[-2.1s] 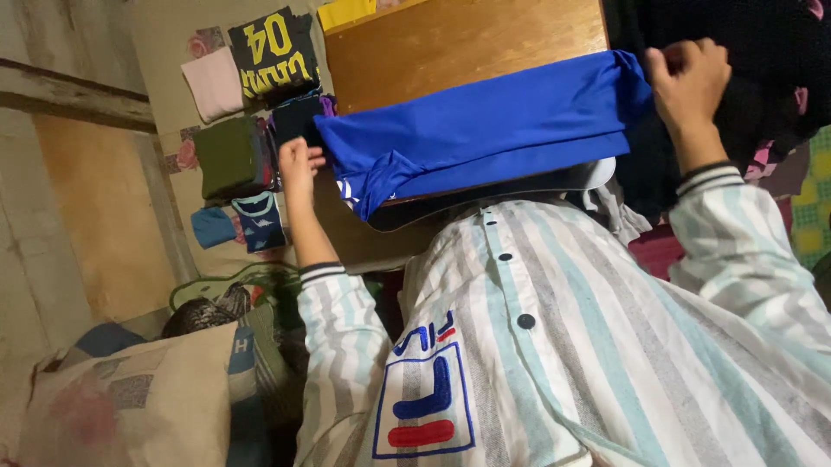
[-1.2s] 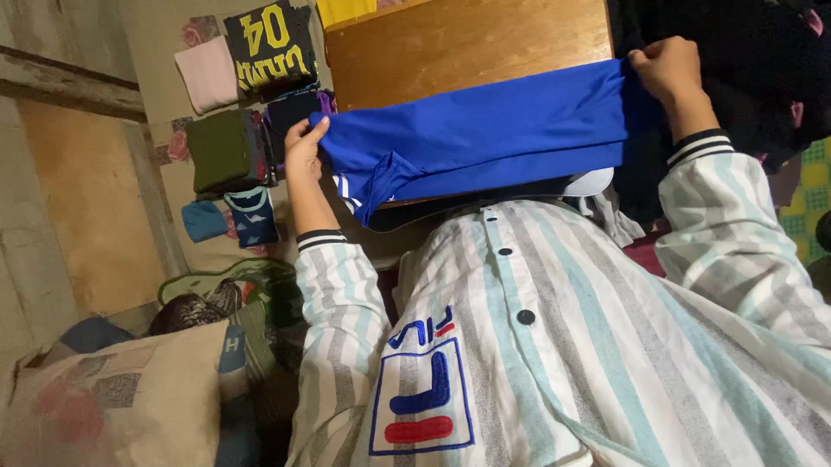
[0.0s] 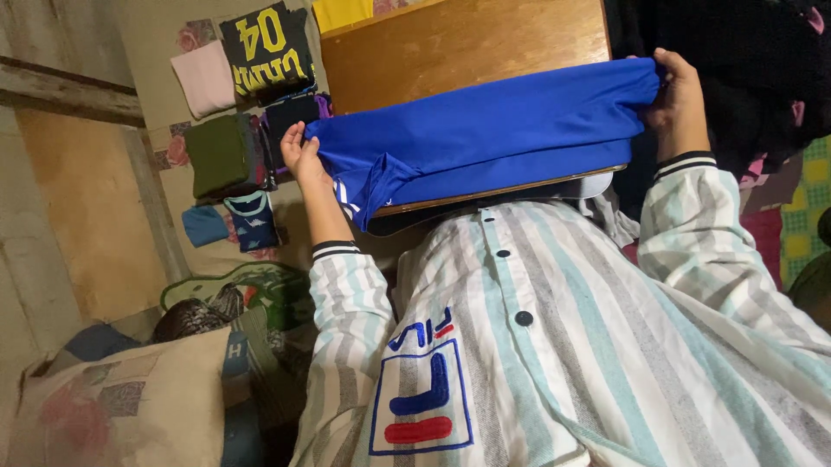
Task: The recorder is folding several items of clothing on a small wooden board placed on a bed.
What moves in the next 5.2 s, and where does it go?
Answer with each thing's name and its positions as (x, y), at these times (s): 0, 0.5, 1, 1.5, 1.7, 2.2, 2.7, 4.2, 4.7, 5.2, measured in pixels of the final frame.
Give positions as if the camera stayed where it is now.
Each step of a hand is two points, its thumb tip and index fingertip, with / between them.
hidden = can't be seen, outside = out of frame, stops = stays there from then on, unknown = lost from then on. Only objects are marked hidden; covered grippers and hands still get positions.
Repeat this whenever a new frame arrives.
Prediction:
blue sports T-shirt: (478, 136) (486, 133) (487, 134) (490, 130) (476, 133) (472, 131) (474, 129) (473, 119) stops
left hand: (315, 138)/(296, 124) (394, 125)/(395, 96) (399, 127)/(394, 94) (401, 128)/(394, 93) (400, 129)/(393, 95) (400, 126)/(394, 91) (398, 121)/(393, 90) (346, 123)/(341, 123) (332, 110)/(329, 122) (359, 111)/(349, 104)
right hand: (659, 49)/(654, 53) (663, 60)/(648, 41) (641, 70)/(638, 61) (676, 67)/(674, 63) (698, 47)/(693, 36) (437, 138)/(437, 94) (548, 82)/(580, 42) (404, 130)/(408, 105) (409, 134)/(416, 105) (404, 131)/(414, 95)

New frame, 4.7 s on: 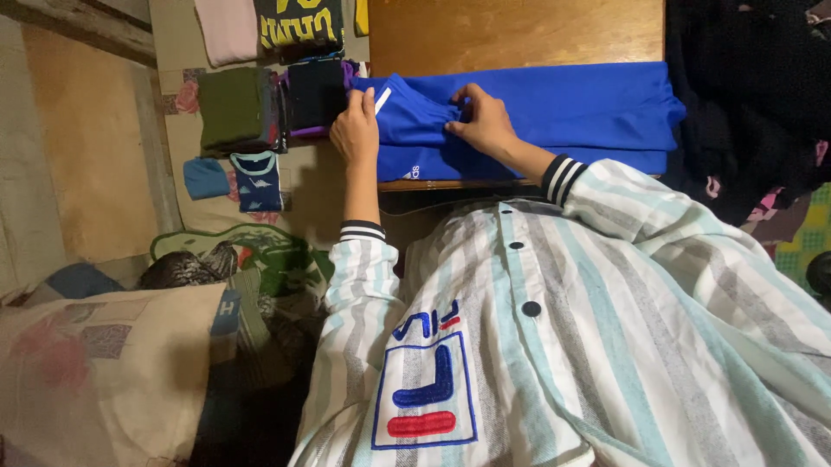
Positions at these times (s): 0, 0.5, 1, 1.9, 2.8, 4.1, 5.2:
blue sports T-shirt: (517, 121) (516, 122) (512, 124) (504, 127) (499, 126) (535, 121) (488, 116)
left hand: (371, 91)/(365, 103) (398, 96)/(389, 88) (457, 129)/(436, 79) (556, 112)/(551, 61) (559, 117)/(555, 66) (579, 113)/(572, 61) (534, 65)/(555, 55)
right hand: (446, 127)/(458, 99) (443, 124)/(460, 89) (499, 113)/(519, 65) (682, 80)/(688, 72) (668, 92)/(642, 109) (721, 70)/(721, 67) (553, 75)/(581, 44)

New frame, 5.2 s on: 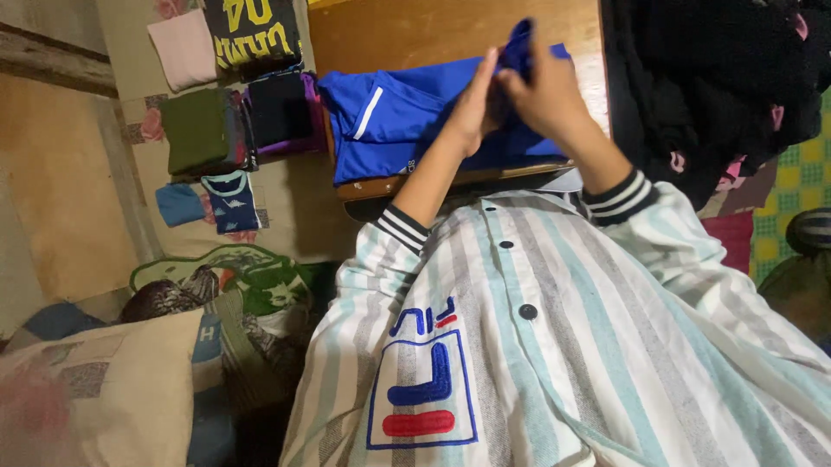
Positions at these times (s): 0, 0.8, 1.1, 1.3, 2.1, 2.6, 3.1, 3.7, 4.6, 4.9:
left hand: (488, 63)/(509, 52) (444, 106)/(436, 66) (463, 90)/(466, 43) (480, 104)/(471, 58) (480, 106)/(470, 61) (475, 96)/(463, 58) (446, 53)/(436, 53) (441, 57)/(426, 54) (492, 104)/(466, 60) (499, 111)/(471, 62)
right hand: (505, 72)/(529, 39) (488, 106)/(514, 56) (487, 109)/(513, 57) (495, 102)/(514, 57) (546, 41)/(553, 36) (551, 34)/(556, 35) (539, 37)/(546, 37) (539, 37)/(546, 30) (504, 82)/(539, 37) (510, 117)/(538, 51)

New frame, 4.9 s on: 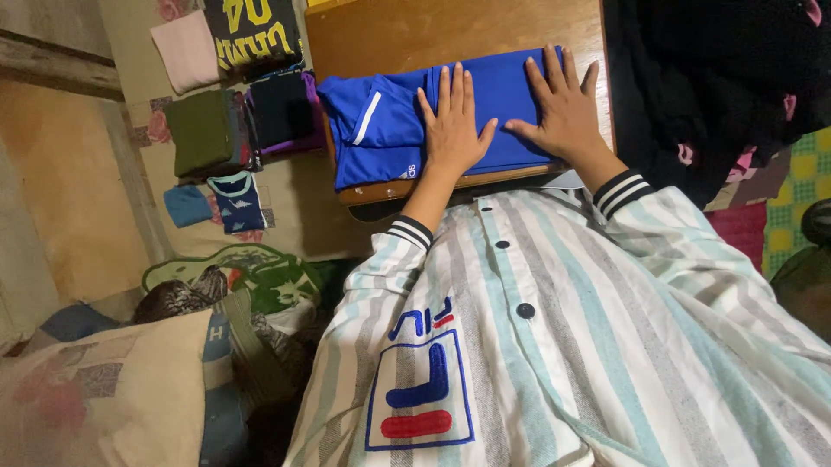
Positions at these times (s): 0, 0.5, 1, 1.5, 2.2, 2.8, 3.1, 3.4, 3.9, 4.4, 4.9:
blue sports T-shirt: (448, 118) (449, 117) (443, 116) (444, 115) (524, 101) (475, 103) (468, 98) (459, 103) (455, 111) stops
left hand: (494, 118)/(463, 70) (508, 128)/(466, 70) (470, 118)/(444, 80) (475, 119)/(445, 80) (554, 96)/(519, 63) (513, 46)/(521, 44) (444, 81)/(456, 65) (413, 103)/(429, 92) (406, 111)/(422, 99) (447, 110)/(438, 69) (445, 113)/(427, 75)
right hand: (504, 125)/(531, 58) (531, 162)/(536, 76) (550, 100)/(578, 106) (539, 99)/(547, 99) (628, 44)/(625, 26) (498, 62)/(498, 29) (481, 91)/(462, 67) (476, 100)/(475, 64) (441, 137)/(447, 81) (441, 139)/(446, 81) (486, 60)/(486, 40)

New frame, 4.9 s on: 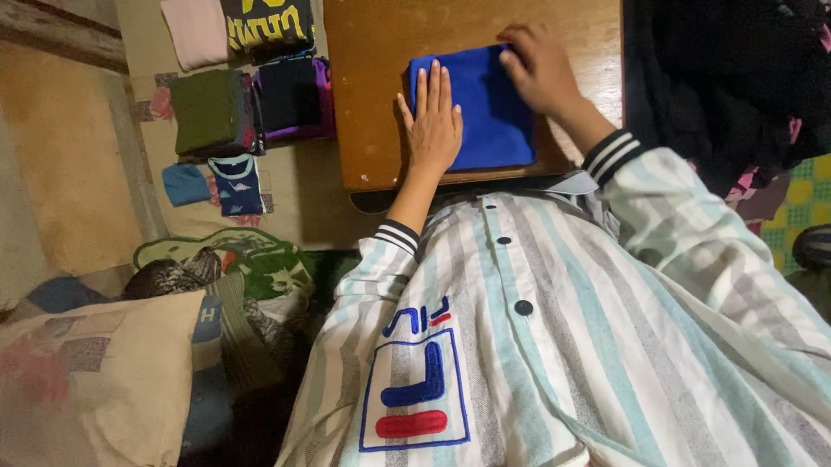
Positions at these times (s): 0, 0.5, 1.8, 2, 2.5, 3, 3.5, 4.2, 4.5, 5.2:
blue sports T-shirt: (473, 108) (472, 109) (470, 108) (471, 108) (470, 109) (469, 110) (469, 109) (469, 108) (471, 109) (449, 91)
left hand: (456, 108)/(442, 68) (457, 107)/(440, 67) (457, 108)/(428, 69) (458, 106)/(420, 66) (425, 86)/(403, 50) (425, 60)/(415, 64) (424, 67)/(411, 68) (467, 106)/(448, 72) (462, 106)/(439, 73) (482, 66)/(495, 32)
right hand: (502, 57)/(503, 36) (499, 54)/(508, 47) (463, 114)/(481, 57) (462, 113)/(481, 56) (461, 115)/(486, 53) (459, 117)/(485, 56) (459, 116)/(485, 55) (464, 110)/(485, 57) (466, 112)/(487, 56) (472, 156)/(500, 115)

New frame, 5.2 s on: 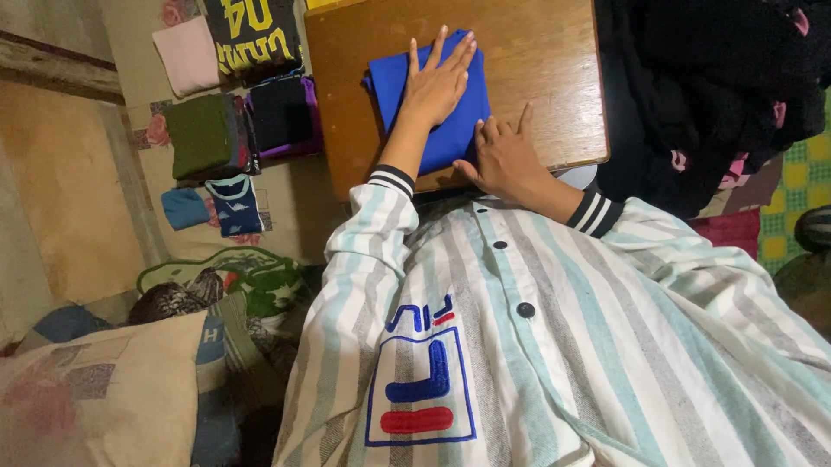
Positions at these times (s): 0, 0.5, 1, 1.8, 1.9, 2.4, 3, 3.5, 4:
blue sports T-shirt: (431, 101) (433, 102) (435, 105) (437, 107) (438, 108) (450, 109) (455, 105) (456, 111) (457, 105)
left hand: (462, 75)/(473, 42) (431, 87)/(420, 51) (423, 106)/(405, 71) (415, 107)/(389, 79) (406, 106)/(372, 83) (413, 108)/(395, 119) (430, 100)/(414, 105) (429, 96)/(407, 107) (419, 93)/(409, 101)
right hand: (457, 164)/(482, 122) (463, 127)/(472, 96) (415, 109)/(414, 72) (456, 83)/(467, 42) (473, 74)/(489, 45) (484, 79)/(505, 85) (487, 83)/(509, 85) (493, 89)/(515, 101) (493, 83)/(510, 95)

